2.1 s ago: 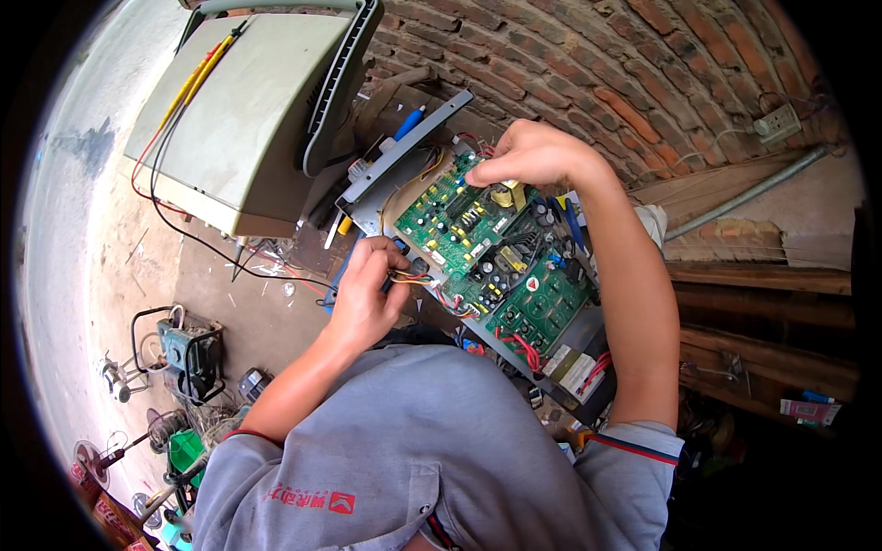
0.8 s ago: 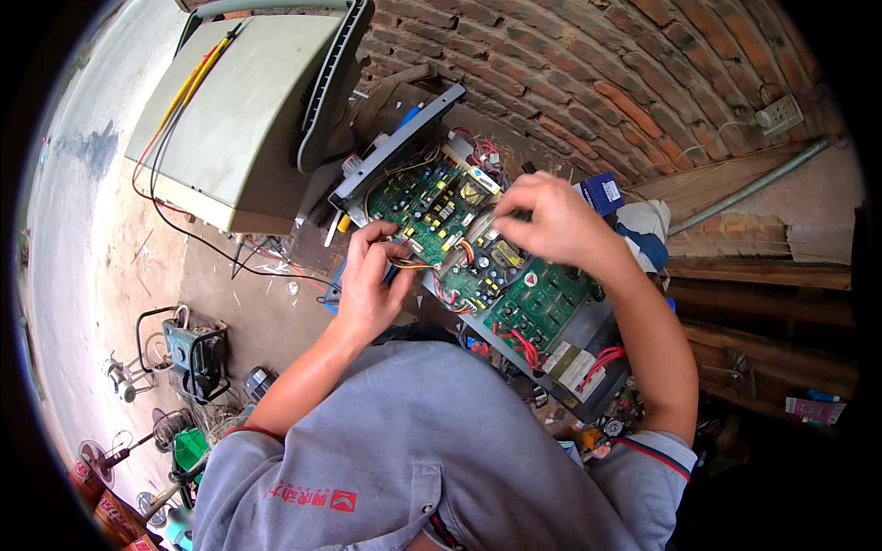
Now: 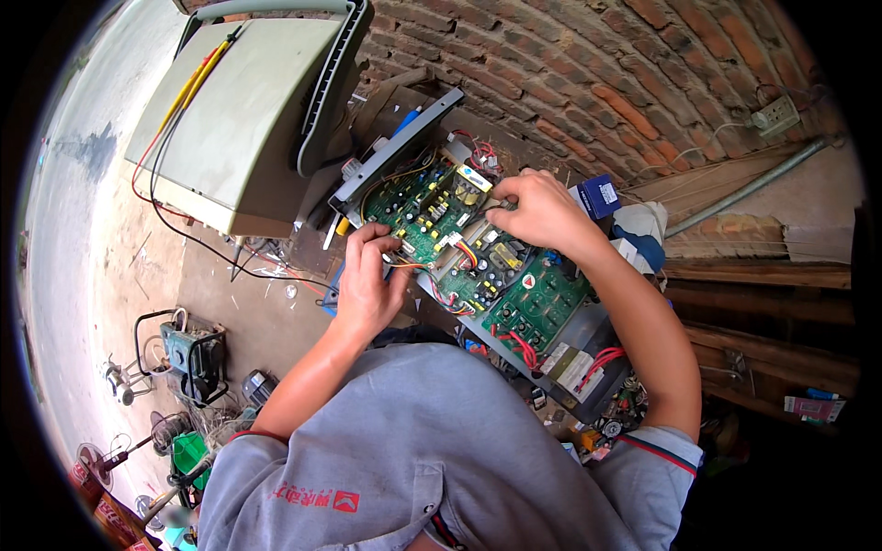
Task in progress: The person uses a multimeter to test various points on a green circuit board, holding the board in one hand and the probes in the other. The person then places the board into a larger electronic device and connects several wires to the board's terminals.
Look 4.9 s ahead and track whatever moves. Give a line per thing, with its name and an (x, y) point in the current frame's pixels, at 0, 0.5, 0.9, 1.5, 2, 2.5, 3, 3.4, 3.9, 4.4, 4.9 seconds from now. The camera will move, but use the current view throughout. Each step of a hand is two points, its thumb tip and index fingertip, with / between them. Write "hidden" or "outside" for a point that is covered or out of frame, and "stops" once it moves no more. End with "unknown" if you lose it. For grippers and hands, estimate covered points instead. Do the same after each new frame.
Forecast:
thin multicolored wire bundle with connector: (409, 266) (407, 264) (412, 268) (405, 270) (410, 272) (413, 267) (412, 265) (418, 266) (418, 265) (422, 266) (429, 268)
left hand: (410, 265)/(395, 241) (409, 264)/(392, 241) (407, 268)/(398, 247) (398, 269)/(396, 245) (403, 272)/(404, 250) (403, 269)/(404, 247) (405, 269)/(407, 245) (409, 271)/(410, 247) (419, 270)/(412, 248) (419, 271)/(413, 250) (425, 276)/(420, 250)
right hand: (493, 216)/(501, 199) (480, 245)/(491, 226) (492, 192)/(511, 201) (464, 194)/(484, 184) (471, 199)/(493, 190) (477, 202)/(496, 192) (475, 196)/(495, 188) (480, 197)/(501, 186) (483, 196)/(502, 189) (486, 234)/(494, 225) (497, 234)/(507, 237)

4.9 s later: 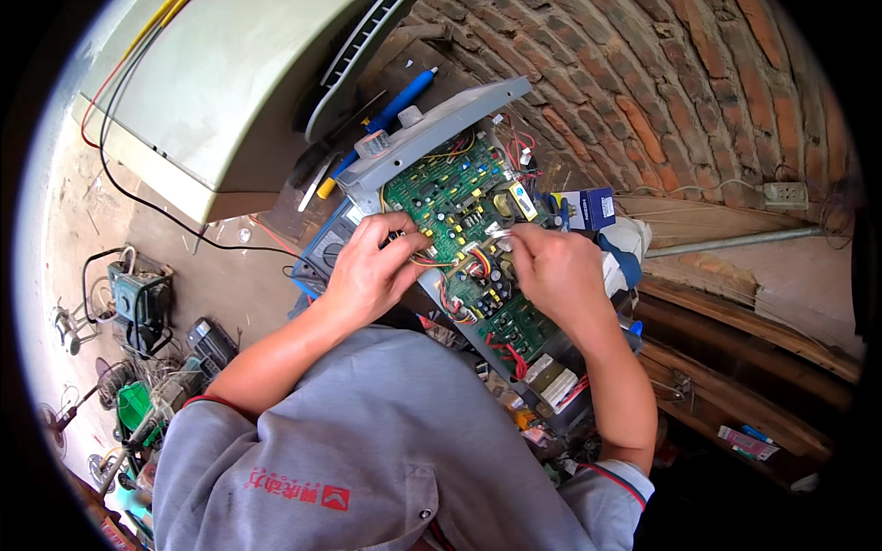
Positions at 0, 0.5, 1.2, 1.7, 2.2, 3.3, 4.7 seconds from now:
right hand: (513, 241)/(520, 244) (510, 250)/(521, 240) (508, 238)/(517, 240) (497, 248)/(507, 244) (491, 265)/(495, 255) (460, 279)/(459, 262) (503, 259)/(491, 248)

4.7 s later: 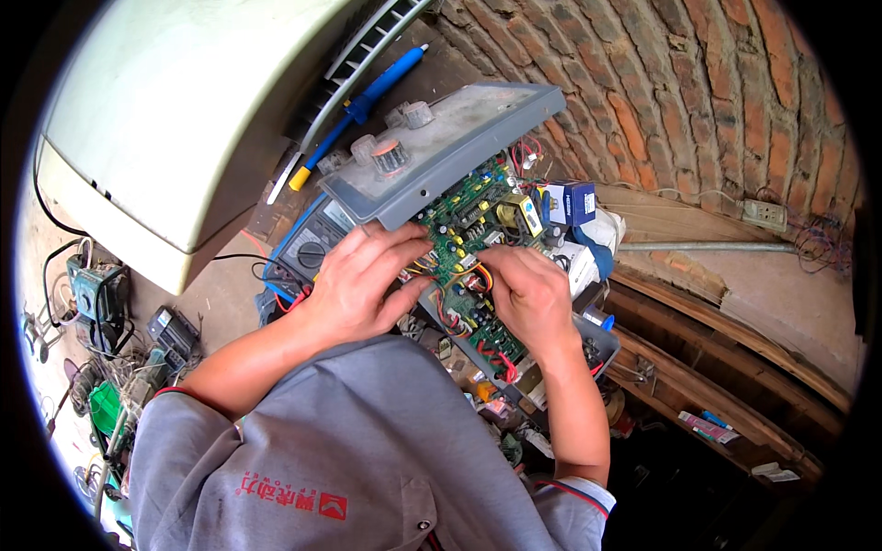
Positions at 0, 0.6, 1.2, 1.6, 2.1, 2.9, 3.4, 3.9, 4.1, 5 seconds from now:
thin multicolored wire bundle with connector: (425, 273) (420, 270) (441, 245) (442, 243) (439, 245) (434, 247) (430, 241) stops
left hand: (418, 283)/(424, 245) (391, 283)/(422, 244) (412, 243)/(417, 227) (412, 241)/(417, 226) (411, 243)/(419, 229) (412, 243)/(419, 231) (410, 241)/(421, 222) (406, 248)/(425, 232) (403, 249)/(428, 225) (404, 241)/(432, 220)
right hand: (498, 266)/(487, 256) (503, 267)/(503, 257) (449, 300)/(453, 289) (456, 277)/(460, 259) (447, 276)/(452, 261) (438, 289)/(439, 275) (452, 264)/(468, 233) (445, 258)/(447, 236) (453, 256)/(453, 243) (445, 259)/(447, 249)

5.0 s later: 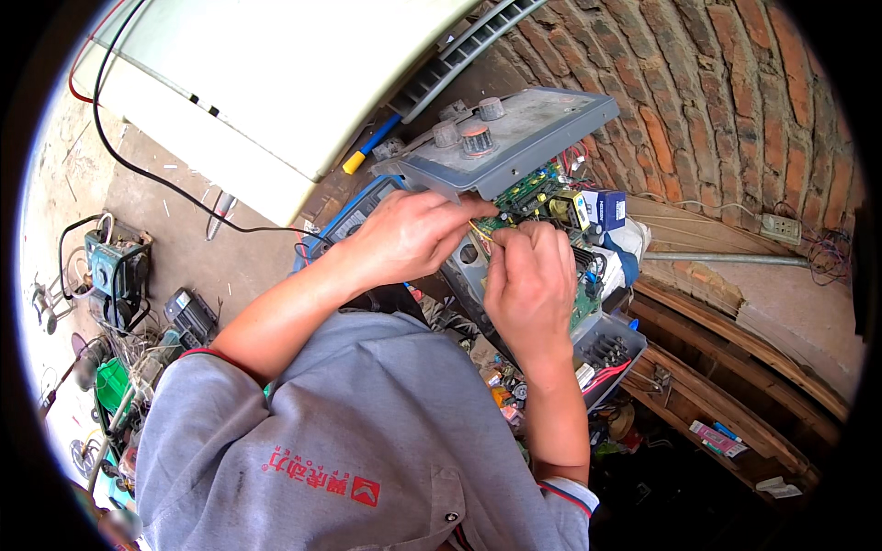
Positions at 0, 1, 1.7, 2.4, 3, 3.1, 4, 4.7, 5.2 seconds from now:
thin multicolored wire bundle with connector: (481, 231) (464, 231) (504, 247) stops
left hand: (460, 227)/(490, 209) (429, 238)/(449, 238) (482, 229)/(481, 194) (487, 214)/(477, 171) (487, 208)/(479, 163) (485, 208)/(478, 165) (486, 207)/(476, 165) (479, 206)/(472, 167) (479, 207)/(473, 168)
right hand: (500, 246)/(503, 236) (483, 246)/(486, 248) (534, 159)/(535, 138) (531, 134)/(517, 125) (522, 126)/(509, 121) (521, 124)/(508, 119) (541, 127)/(534, 105) (531, 117)/(530, 113) (525, 120)/(521, 118)

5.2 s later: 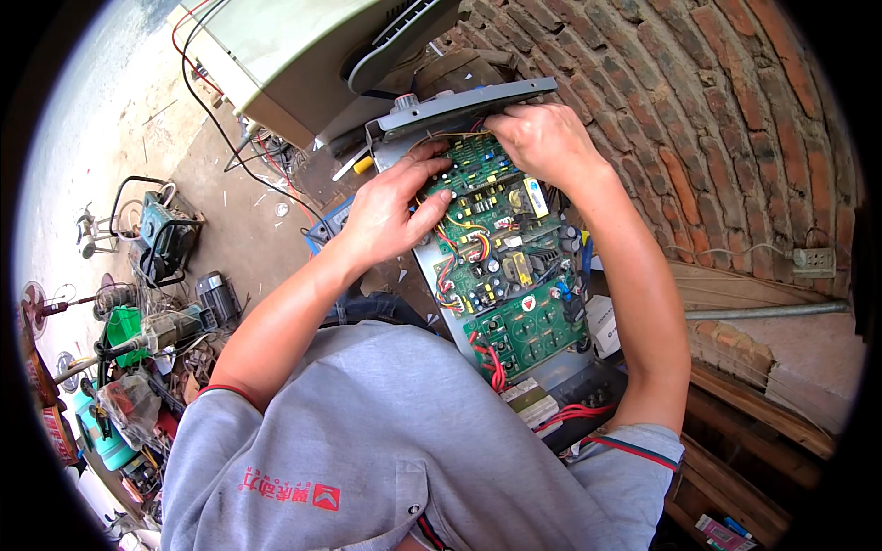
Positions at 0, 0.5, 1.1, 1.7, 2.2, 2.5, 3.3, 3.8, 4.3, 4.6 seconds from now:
dark wire with small white plug: hidden hidden (527, 124) (516, 134) (508, 135) (506, 136) hidden hidden hidden hidden
right hand: (503, 129)/(500, 127) (504, 134)/(499, 132) (542, 121)/(531, 112) (527, 132)/(524, 124) (522, 133)/(518, 130) (519, 135)/(513, 134) (553, 171)/(541, 161) (540, 172)/(543, 170) (535, 176)/(539, 178) (574, 158)/(570, 157)

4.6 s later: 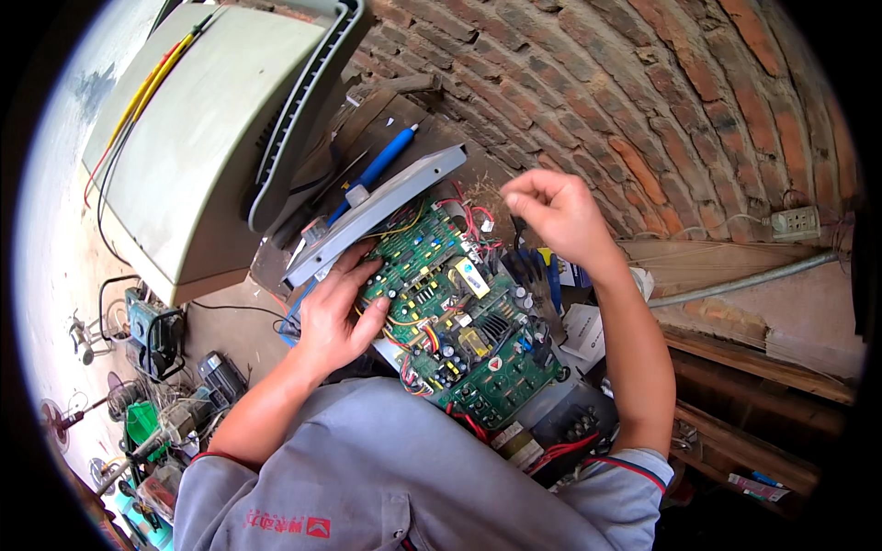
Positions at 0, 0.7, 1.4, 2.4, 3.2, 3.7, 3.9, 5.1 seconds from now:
green circuit board with yellow transformer: (425, 273) (419, 276) (419, 276) (421, 293) hidden hidden hidden (422, 272)
red wires with white plug: (481, 220) (481, 220) (481, 220) hidden hidden hidden hidden (467, 231)
left hand: (383, 301)/(374, 264) (379, 306)/(369, 268) (375, 310)/(365, 272) (380, 311)/(367, 283) (406, 218)/(395, 198) (392, 184)/(381, 168) (391, 185)/(377, 174) (388, 310)/(378, 269)
right hand: (509, 202)/(505, 199) (492, 253)/(494, 249) (497, 266)/(499, 260) (475, 240)/(454, 229) (481, 195)/(476, 176) (411, 173)/(413, 160) (401, 172)/(405, 162) (483, 231)/(479, 222)

